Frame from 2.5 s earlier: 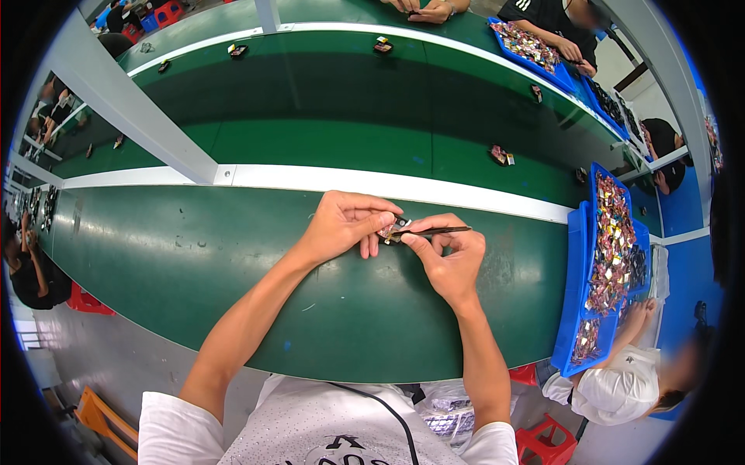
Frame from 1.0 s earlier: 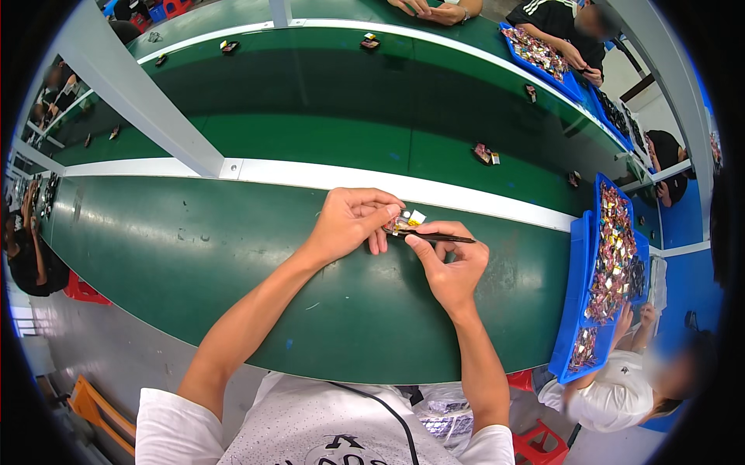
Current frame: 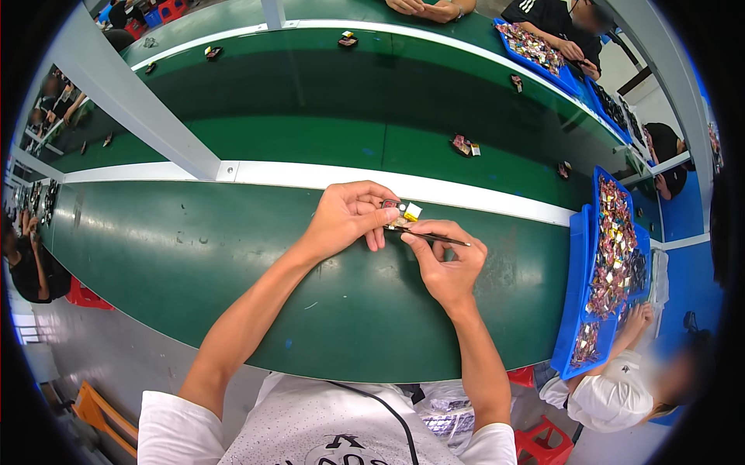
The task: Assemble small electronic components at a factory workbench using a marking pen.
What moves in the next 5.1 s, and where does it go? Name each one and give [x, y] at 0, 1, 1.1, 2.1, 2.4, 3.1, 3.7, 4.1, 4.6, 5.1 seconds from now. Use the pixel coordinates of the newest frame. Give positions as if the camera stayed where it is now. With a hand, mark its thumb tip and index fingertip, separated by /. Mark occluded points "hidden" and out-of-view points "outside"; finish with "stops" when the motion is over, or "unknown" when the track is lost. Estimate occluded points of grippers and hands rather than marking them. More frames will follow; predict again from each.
black tweezers: [435, 237] [428, 240] [428, 240] [428, 238] [425, 235] [426, 229] [442, 218] stops
small black electronic module with battery: [399, 216] [402, 221] [402, 220] [407, 223] [416, 223] [305, 115] stops
small black electronic module with battery: [463, 146] [463, 146] [463, 146] [463, 146] [463, 146] [463, 146] [422, 161] [427, 218] [416, 212] [417, 213]
left hand: [394, 213]/[398, 205] [390, 209]/[392, 210] [390, 209]/[393, 209] [395, 214]/[398, 208] [392, 208]/[394, 201] [378, 113]/[375, 109] [382, 145]/[373, 140] [393, 199]/[389, 196] [394, 205]/[394, 200] [396, 209]/[398, 199]
right hand: [408, 232]/[415, 229] [404, 234]/[410, 231] [404, 235]/[409, 231] [411, 233]/[412, 230] [409, 231]/[412, 227] [414, 224]/[420, 221] [419, 219]/[428, 217] stops

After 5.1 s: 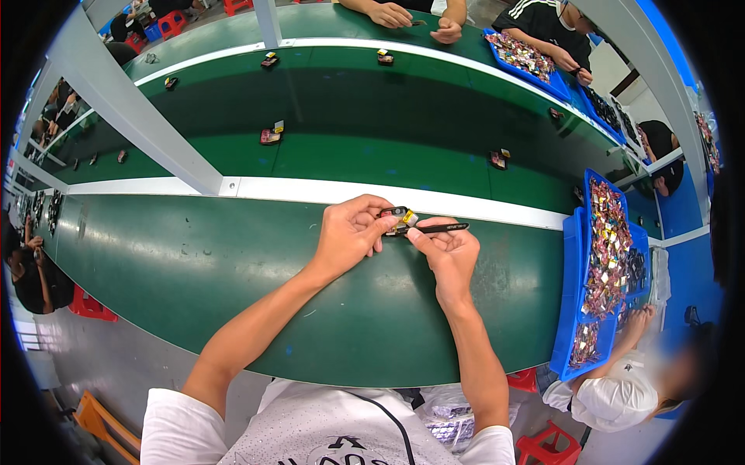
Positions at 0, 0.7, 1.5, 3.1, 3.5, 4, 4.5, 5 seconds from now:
black tweezers: [434, 229] [439, 229] [434, 240] [422, 252] [416, 250] [418, 236] [413, 238] [432, 224]
small black electronic module with battery: [399, 221] [400, 224] [397, 227] [398, 229] [392, 226] [290, 128] [271, 138] [271, 138]
small black electronic module with battery: [498, 159] [498, 159] [498, 159] [498, 159] [498, 159] [498, 159] [463, 150] [446, 192]
left hand: [390, 220]/[391, 211] [390, 218]/[395, 209] [390, 220]/[397, 215] [392, 223]/[398, 214] [391, 225]/[393, 215] [298, 115]/[293, 114] [415, 139]/[402, 137] [392, 176]/[388, 174]
right hand: [412, 232]/[420, 224] [413, 234]/[421, 227] [408, 238]/[415, 235] [408, 246]/[407, 244] [402, 242]/[402, 241] [407, 230]/[413, 229] [403, 233]/[409, 232] [414, 226]/[424, 224]

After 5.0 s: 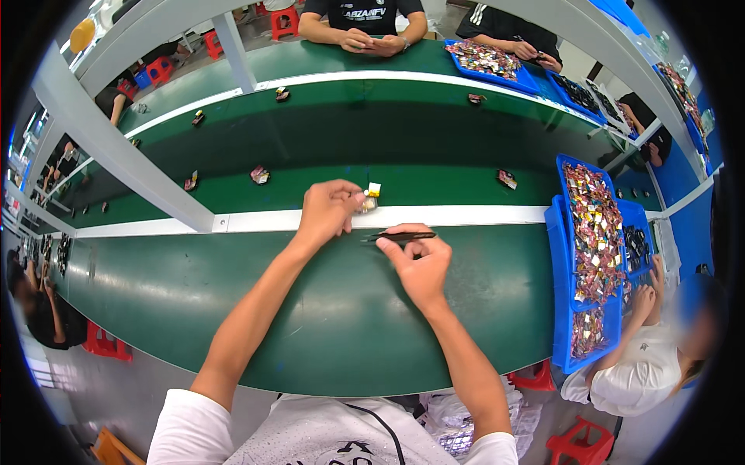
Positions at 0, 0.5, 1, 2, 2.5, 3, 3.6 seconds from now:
small black electronic module with battery: [368, 200] [350, 233] stops
left hand: [363, 197]/[360, 196] [358, 231]/[359, 228] [362, 232]/[364, 228] [365, 237]/[368, 227] [364, 232]/[371, 230] stops

